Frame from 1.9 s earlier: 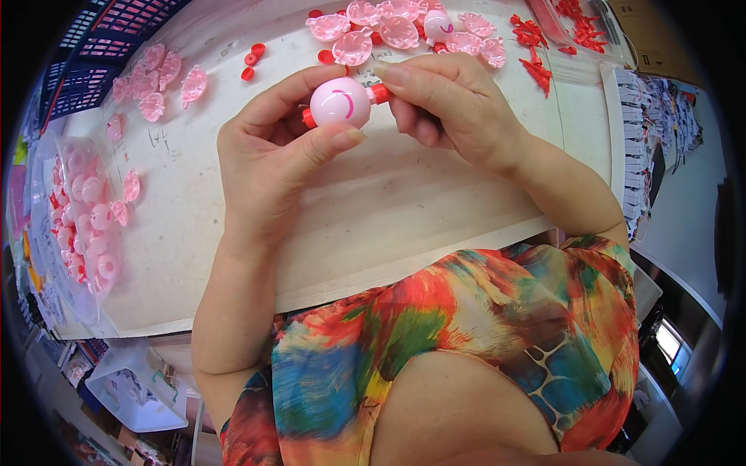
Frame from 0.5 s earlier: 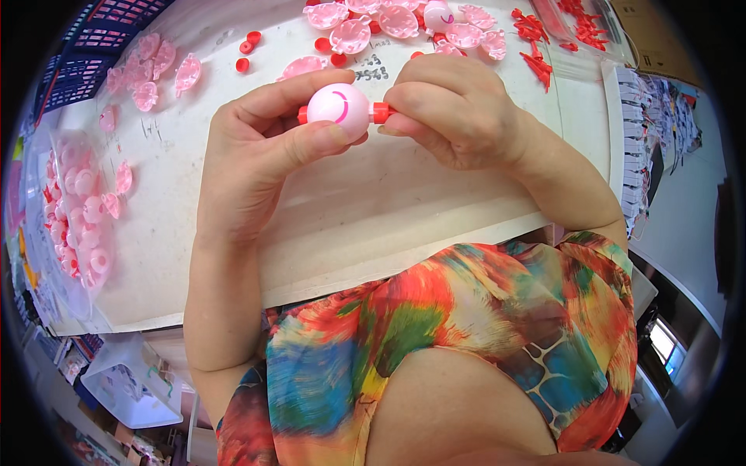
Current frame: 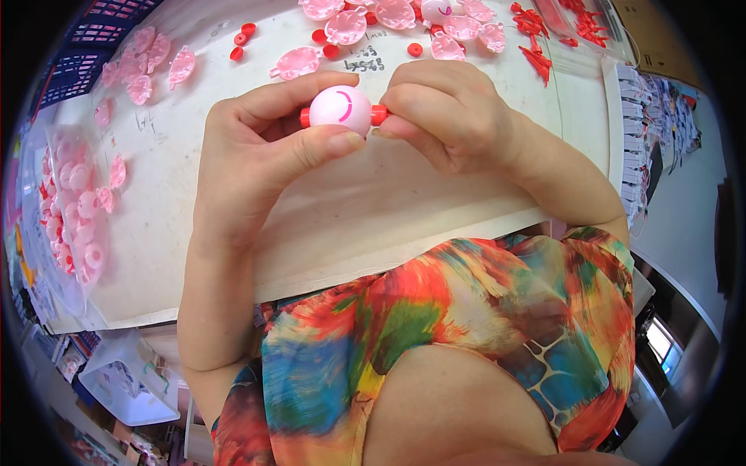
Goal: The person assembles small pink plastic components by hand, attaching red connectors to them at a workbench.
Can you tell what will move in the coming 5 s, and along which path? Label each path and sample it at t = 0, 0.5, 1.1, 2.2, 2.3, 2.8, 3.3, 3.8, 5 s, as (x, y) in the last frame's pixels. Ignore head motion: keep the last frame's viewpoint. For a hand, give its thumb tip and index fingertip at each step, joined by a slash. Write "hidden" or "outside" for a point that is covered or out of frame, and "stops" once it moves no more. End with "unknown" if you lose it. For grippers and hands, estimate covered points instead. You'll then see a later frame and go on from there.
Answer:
pink ball with red cap: (340, 113) (329, 89) (328, 82) hidden hidden hidden hidden hidden hidden
red stem connector: (379, 114) (372, 83) (363, 74) hidden hidden hidden hidden hidden hidden
pink half shell: (103, 113) (103, 113) (103, 113) (103, 113) (103, 113) (133, 106) (320, 113) (335, 53) (233, 24)
left hand: (352, 135)/(343, 79) (338, 103)/(327, 56) (338, 118)/(322, 49) (99, 127)/(82, 111) (109, 114)/(87, 102) (149, 115)/(113, 73) (305, 123)/(332, 39) (322, 68)/(321, 38) (224, 24)/(238, 3)
right hand: (379, 133)/(408, 116) (382, 97)/(370, 61) (374, 75)/(361, 88) (367, 85)/(351, 72) (366, 91)/(350, 78) (370, 97)/(354, 86) (356, 91)/(345, 94) (373, 76)/(375, 65) outside

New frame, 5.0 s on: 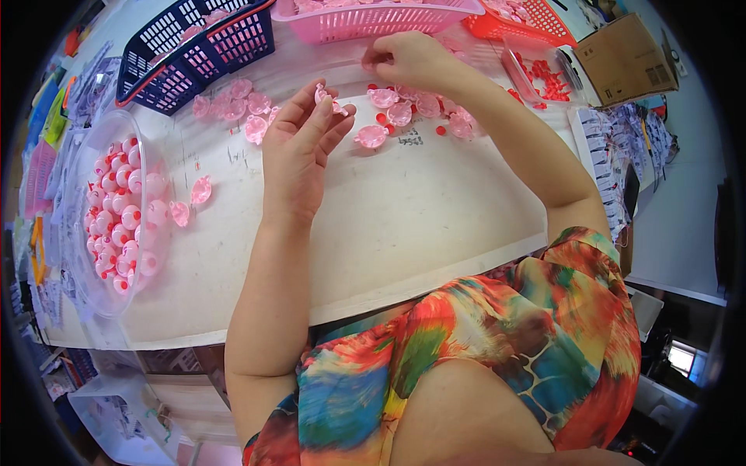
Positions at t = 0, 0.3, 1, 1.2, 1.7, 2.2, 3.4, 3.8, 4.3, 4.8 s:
pink half shell: (329, 100) (318, 96) (361, 111) (359, 115) (370, 126) (363, 120) (360, 121) (356, 123) (358, 133) (330, 121)
pink half shell: hidden (380, 68) (382, 107) (384, 107) (390, 117) (388, 98) (384, 117) (376, 123) (380, 131) hidden
left hand: (327, 99)/(327, 85) (316, 94)/(316, 81) (372, 122)/(363, 92) (369, 127)/(358, 96) (382, 141)/(375, 104) (369, 126)/(363, 100) (371, 136)/(358, 101) (367, 139)/(356, 102) (365, 145)/(359, 108) (341, 121)/(328, 98)
right hand: (378, 69)/(371, 58) (377, 76)/(374, 58) (398, 89)/(375, 100) (390, 103)/(372, 110) (393, 126)/(385, 114) (396, 106)/(378, 96) (399, 110)/(381, 103) (392, 121)/(377, 115) (383, 133)/(385, 130) (471, 89)/(473, 82)

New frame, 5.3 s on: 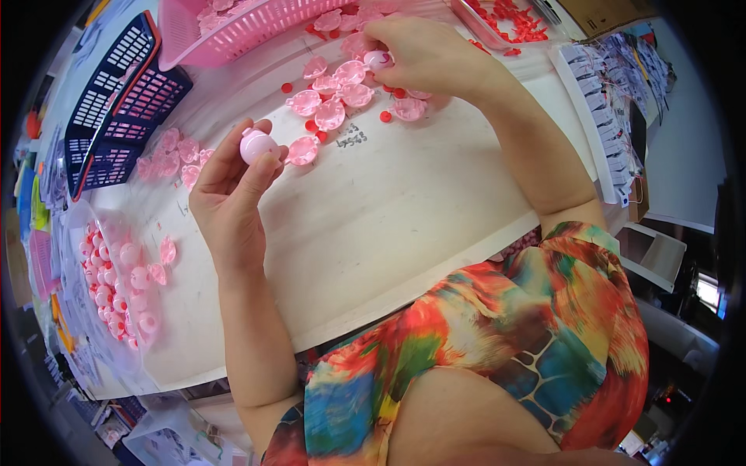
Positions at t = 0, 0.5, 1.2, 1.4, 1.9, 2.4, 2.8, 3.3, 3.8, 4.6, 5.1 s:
pink half shell: (259, 148) (257, 145) (279, 155) (280, 156) (285, 146) (282, 149) (235, 148) (231, 139) (252, 155) (238, 147) (278, 156)
pink half shell with printed eye: (378, 61) (324, 43) (293, 149) (293, 152) (295, 140) (291, 146) (238, 135) (232, 127) (255, 143) (239, 135) (284, 142)
small red round cap: (311, 126) (311, 126) (311, 126) (311, 126) (311, 126) (311, 126) (311, 126) (311, 126) hidden hidden (307, 107)
left hand: (261, 152)/(250, 122) (259, 154)/(247, 119) (280, 171)/(276, 119) (282, 171)/(277, 121) (286, 160)/(285, 118) (263, 157)/(282, 128) (218, 155)/(226, 127) (212, 151)/(226, 123) (243, 161)/(243, 135) (229, 155)/(232, 131) (270, 161)/(272, 123)
right hand: (378, 69)/(380, 50) (340, 59)/(328, 28) (317, 154)/(295, 127) (311, 161)/(295, 134) (312, 157)/(297, 123) (313, 152)/(284, 128) (339, 110)/(329, 96) (324, 113)/(310, 106) (326, 131)/(326, 124) (345, 182)/(340, 172) (323, 119)/(315, 105)

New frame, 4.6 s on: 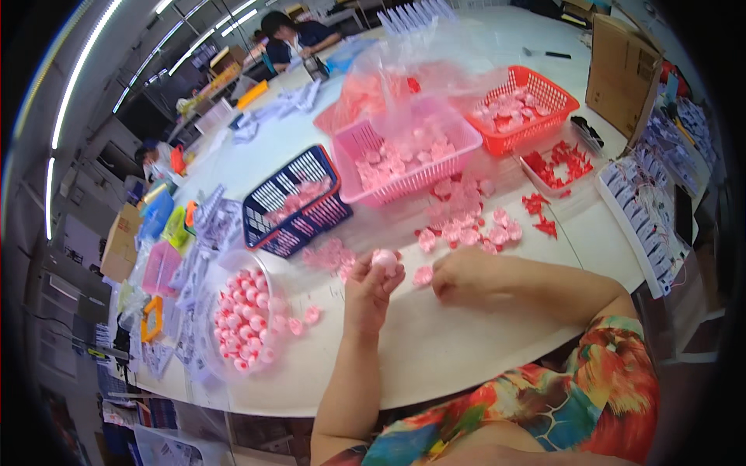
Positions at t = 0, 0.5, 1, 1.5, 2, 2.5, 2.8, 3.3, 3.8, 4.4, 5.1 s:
pink half shell: (384, 262) (410, 272) (423, 283) (424, 285) (424, 284) (425, 290) (420, 277) (402, 269) (413, 267) (402, 266) (405, 269)
pink half shell with printed eye: (386, 255) (414, 265) (426, 276) (427, 278) (426, 277) (427, 283) (427, 273) (408, 264) (417, 260) (400, 257) (406, 260)
small red round cap: hidden (429, 248) (427, 273) (428, 276) (430, 274) (429, 282) (418, 263) (399, 254) (405, 260) (388, 260) (392, 269)
red stem connector: hidden hidden hidden hidden hidden hidden hidden hidden hidden (440, 226) (423, 261)
left hand: (378, 265)/(381, 252) (405, 274)/(408, 252) (420, 285)/(425, 261) (422, 285)/(427, 268) (422, 285)/(425, 265) (423, 288)/(426, 270) (410, 273)/(421, 254) (388, 265)/(399, 250) (418, 275)/(405, 242) (399, 267)/(399, 247) (396, 266)/(406, 252)
right hand: (447, 299)/(445, 292) (438, 255)/(434, 247) (437, 273)/(427, 266) (439, 275)/(428, 269) (437, 273)/(429, 266) (440, 282)/(427, 276) (442, 225)/(431, 219) (538, 213)/(537, 205) (542, 215)/(540, 208) (441, 240)/(437, 231) (431, 267)/(428, 259)

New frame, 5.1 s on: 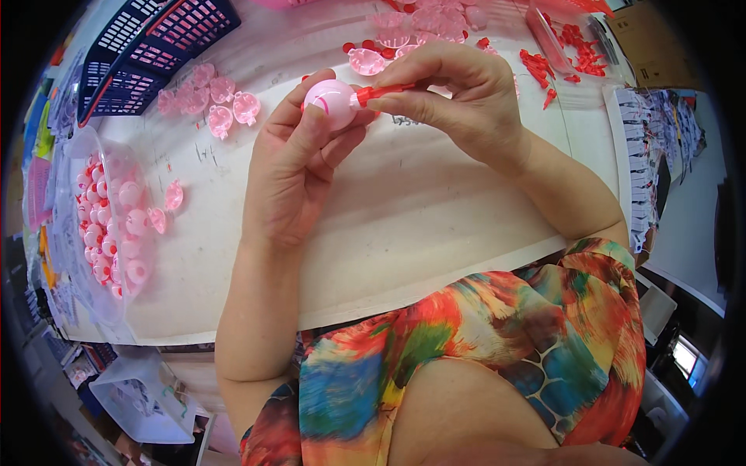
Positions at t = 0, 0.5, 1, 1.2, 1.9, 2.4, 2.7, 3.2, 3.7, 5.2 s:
pink half shell: (330, 106) (331, 110) (334, 107) (335, 110) (335, 107) (336, 109) (338, 111) (337, 119) (336, 121) (343, 112)
pink half shell with printed eye: (333, 90) (332, 92) (335, 89) (336, 92) (335, 91) (338, 92) (338, 95) (338, 103) (337, 105) (345, 95)
red stem connector: (373, 93) (372, 104) (374, 102) (370, 107) (371, 104) (374, 105) (373, 109) (368, 117) (371, 118) (375, 103)
left hand: (314, 99)/(331, 77) (317, 100)/(336, 83) (328, 101)/(335, 78) (328, 102)/(339, 82) (333, 104)/(340, 83) (342, 108)/(339, 85) (345, 111)/(341, 85) (327, 106)/(346, 98) (331, 109)/(340, 92) (340, 110)/(349, 85)
right hand: (388, 108)/(383, 91) (389, 110)/(382, 95) (387, 116)/(380, 100) (387, 113)/(383, 100) (386, 102)/(396, 118) (390, 94)/(406, 137) (386, 108)/(396, 127) (378, 131)/(395, 128) (384, 136)/(400, 124) (389, 86)/(391, 121)

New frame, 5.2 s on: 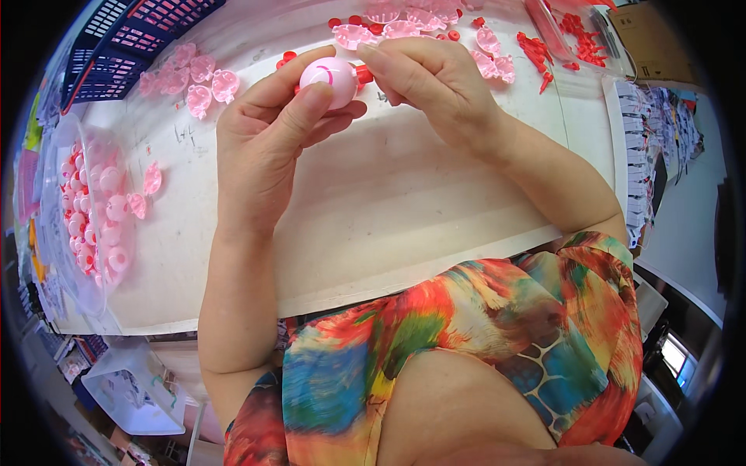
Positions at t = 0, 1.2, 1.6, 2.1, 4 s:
pink half shell: (329, 84) (328, 84) (329, 88) (327, 89) (297, 84)
pink half shell with printed eye: (331, 66) (330, 68) (331, 71) (329, 73) (299, 66)
red stem connector: (364, 75) (362, 74) (363, 81) (363, 81) (350, 67)
left hand: (325, 81)/(336, 57) (325, 80)/(331, 58) (316, 76)/(338, 62) (327, 83)/(335, 65) (287, 82)/(297, 54)
right hand: (379, 56)/(380, 95) (372, 53)/(396, 100) (372, 77)/(386, 88) (368, 71)/(374, 94) (380, 73)/(381, 55)

